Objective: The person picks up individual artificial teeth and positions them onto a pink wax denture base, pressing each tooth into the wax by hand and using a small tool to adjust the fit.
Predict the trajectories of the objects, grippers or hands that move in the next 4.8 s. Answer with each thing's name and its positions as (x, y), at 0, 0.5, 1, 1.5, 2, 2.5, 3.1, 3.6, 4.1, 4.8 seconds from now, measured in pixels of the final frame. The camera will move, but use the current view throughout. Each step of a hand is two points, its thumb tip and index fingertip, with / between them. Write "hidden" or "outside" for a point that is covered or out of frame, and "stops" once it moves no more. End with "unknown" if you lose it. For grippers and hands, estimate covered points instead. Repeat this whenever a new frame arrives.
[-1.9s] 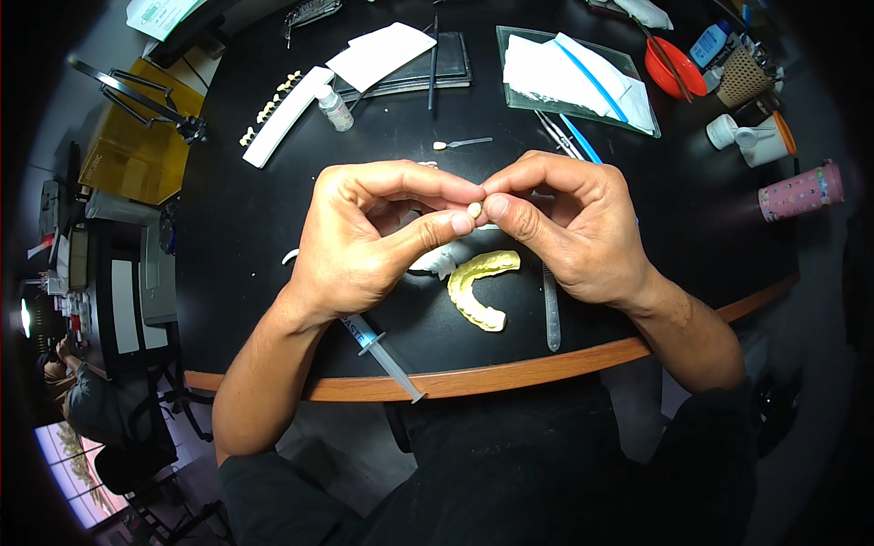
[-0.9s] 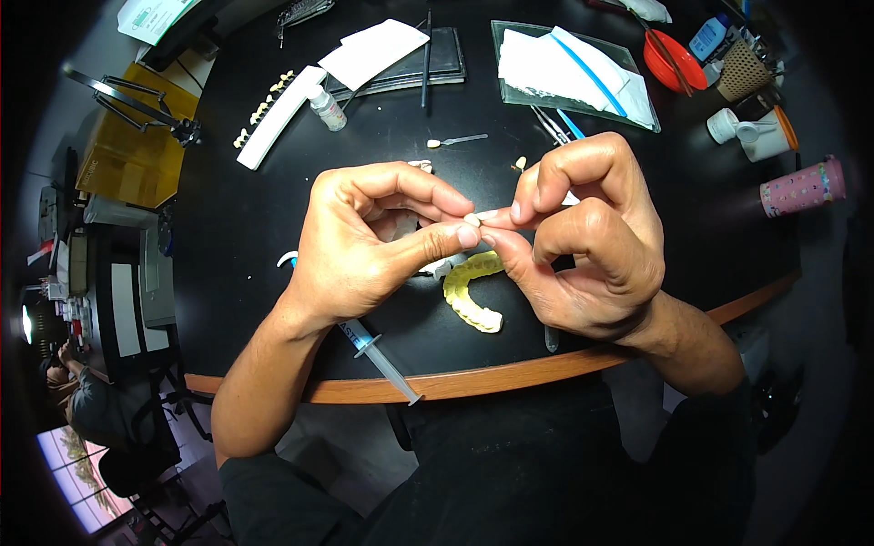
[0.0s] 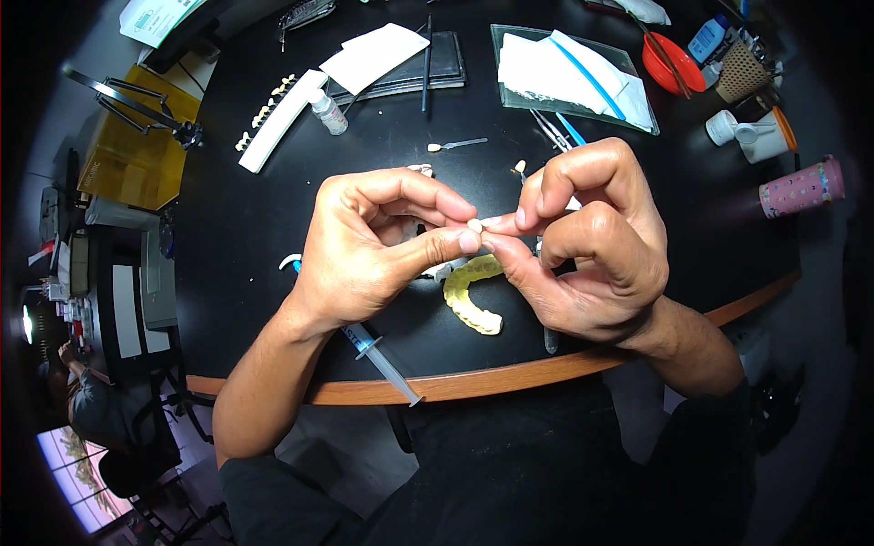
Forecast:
small ivory artificial tooth: (475, 225) (476, 227) (477, 226) (479, 231) (479, 231) (477, 229) (478, 233) (471, 225) (482, 211) (494, 204)
left hand: (473, 243)/(468, 212) (472, 244)/(464, 215) (472, 242)/(466, 215) (469, 245)/(465, 219) (471, 247)/(469, 217) (472, 247)/(467, 216) (470, 247)/(469, 220) (469, 239)/(461, 194) (446, 216)/(431, 186) outside
right hand: (494, 239)/(543, 251) (492, 240)/(535, 253) (496, 240)/(532, 252) (499, 245)/(539, 258) (498, 245)/(549, 263) (494, 243)/(530, 247) (495, 243)/(526, 244) (481, 237)/(468, 211) (495, 218)/(494, 205) (501, 205)/(499, 198)

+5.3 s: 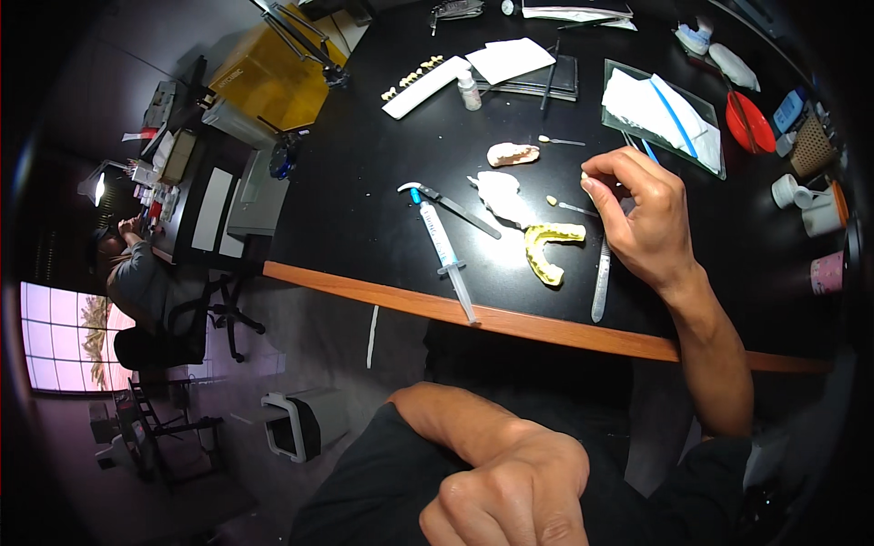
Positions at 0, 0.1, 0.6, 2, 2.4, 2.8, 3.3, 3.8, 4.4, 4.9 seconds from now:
left hand: outside outside outside outside (384, 541)/outside (373, 482)/(392, 518) outside/(403, 537) (422, 501)/(440, 490) (517, 247)/(482, 232) (557, 309)/(479, 282)

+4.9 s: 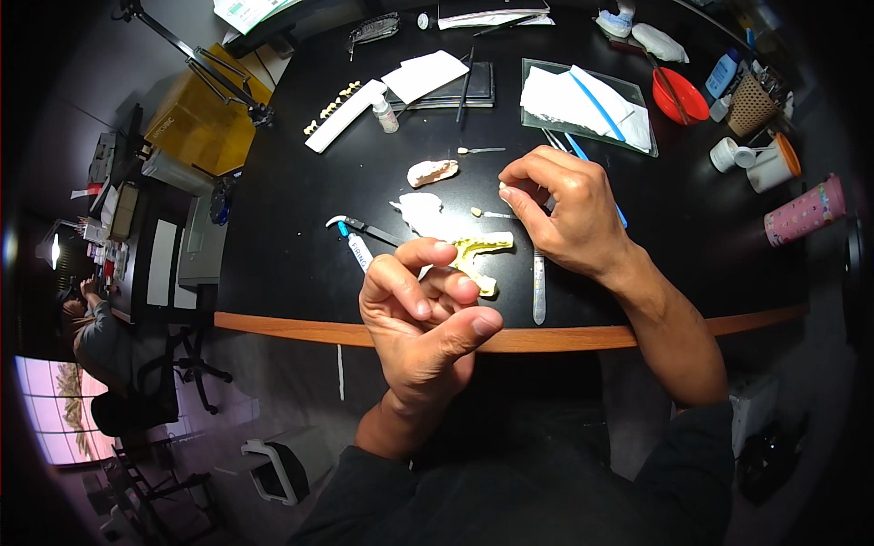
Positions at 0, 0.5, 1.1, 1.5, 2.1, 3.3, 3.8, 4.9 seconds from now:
left hand: (483, 324)/(403, 310) (468, 282)/(419, 295) (453, 344)/(421, 369) (363, 393)/(365, 383) outside outside outside outside

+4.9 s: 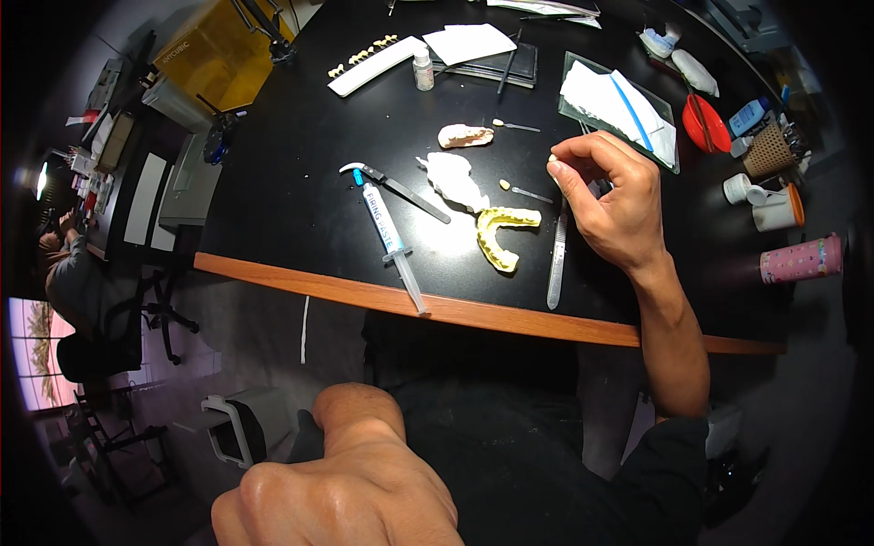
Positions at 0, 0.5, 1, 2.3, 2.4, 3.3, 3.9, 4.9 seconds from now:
left hand: outside outside outside (388, 237)/(372, 213) (405, 238)/(374, 214) (508, 514)/(526, 515) (535, 541)/(578, 542) outside

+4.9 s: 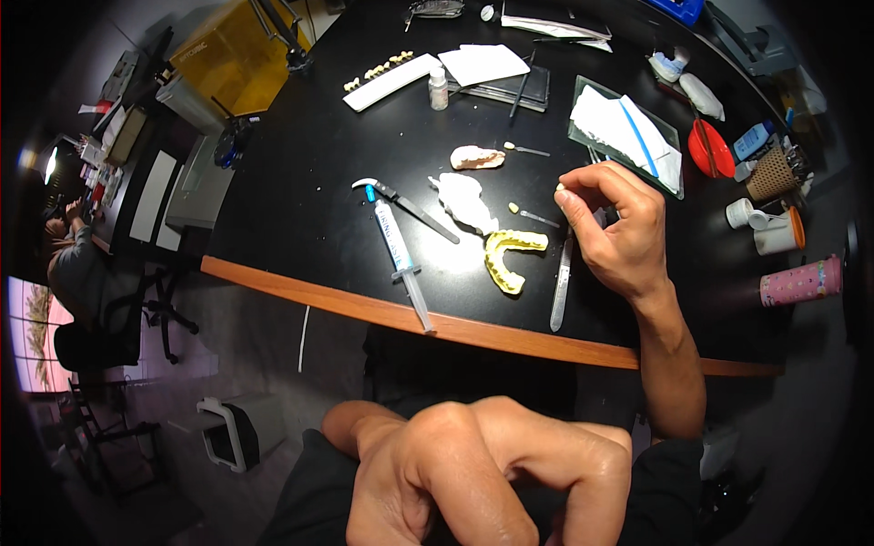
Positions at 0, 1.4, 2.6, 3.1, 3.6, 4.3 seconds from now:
small ivory artificial tooth: (560, 187) (559, 175) (557, 189) (552, 189) stops
pale pink dental model: (477, 158) (477, 158) (472, 165) (491, 170) (515, 199) (526, 191)
left hand: outside outside (465, 172)/(474, 147) (481, 170)/(496, 151) (499, 197)/(525, 176) (517, 183)/(527, 167)
right hand: (564, 193)/(567, 185) (564, 180)/(567, 175) (563, 196)/(567, 188) (556, 199)/(560, 189) (550, 203)/(551, 188) (555, 193)/(545, 187)

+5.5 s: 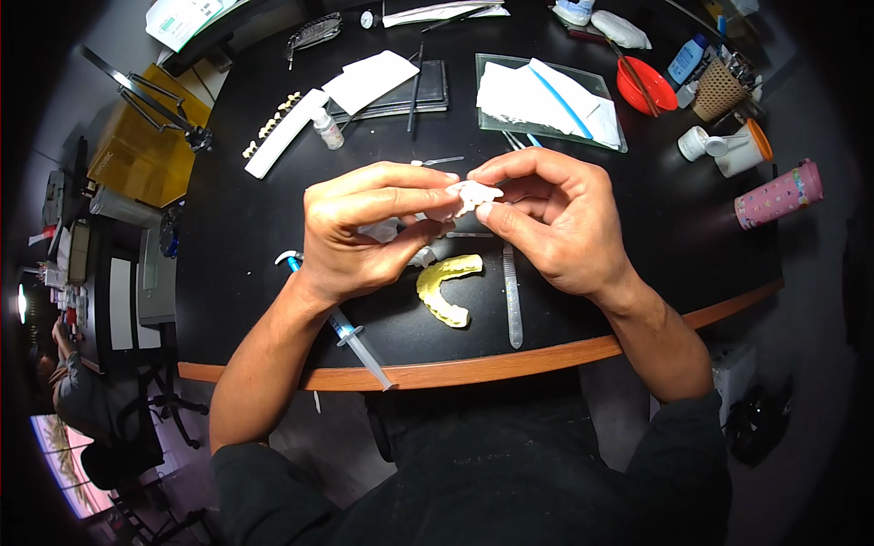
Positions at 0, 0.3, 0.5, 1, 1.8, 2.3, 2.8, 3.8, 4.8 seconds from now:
small ivory artificial tooth: (481, 201) (477, 207) (476, 207) (475, 196) (475, 200) (455, 199) hidden hidden hidden
pale pink dental model: (466, 198) (463, 206) (464, 205) (461, 190) (461, 201) (449, 205) (440, 220) (455, 208) (459, 197)
left hand: (439, 224)/(451, 193) (450, 222)/(451, 183) (460, 225)/(464, 178) (463, 216)/(454, 172) (473, 239)/(467, 162) (471, 239)/(446, 176) (472, 255)/(403, 211) (466, 240)/(437, 195) (441, 219)/(431, 180)
right hand: (481, 207)/(477, 184) (485, 211)/(477, 190) (484, 209)/(476, 181) (481, 204)/(479, 194) (484, 208)/(481, 199) (478, 220)/(465, 201) (473, 225)/(455, 197) (473, 214)/(463, 195) (480, 212)/(470, 178)

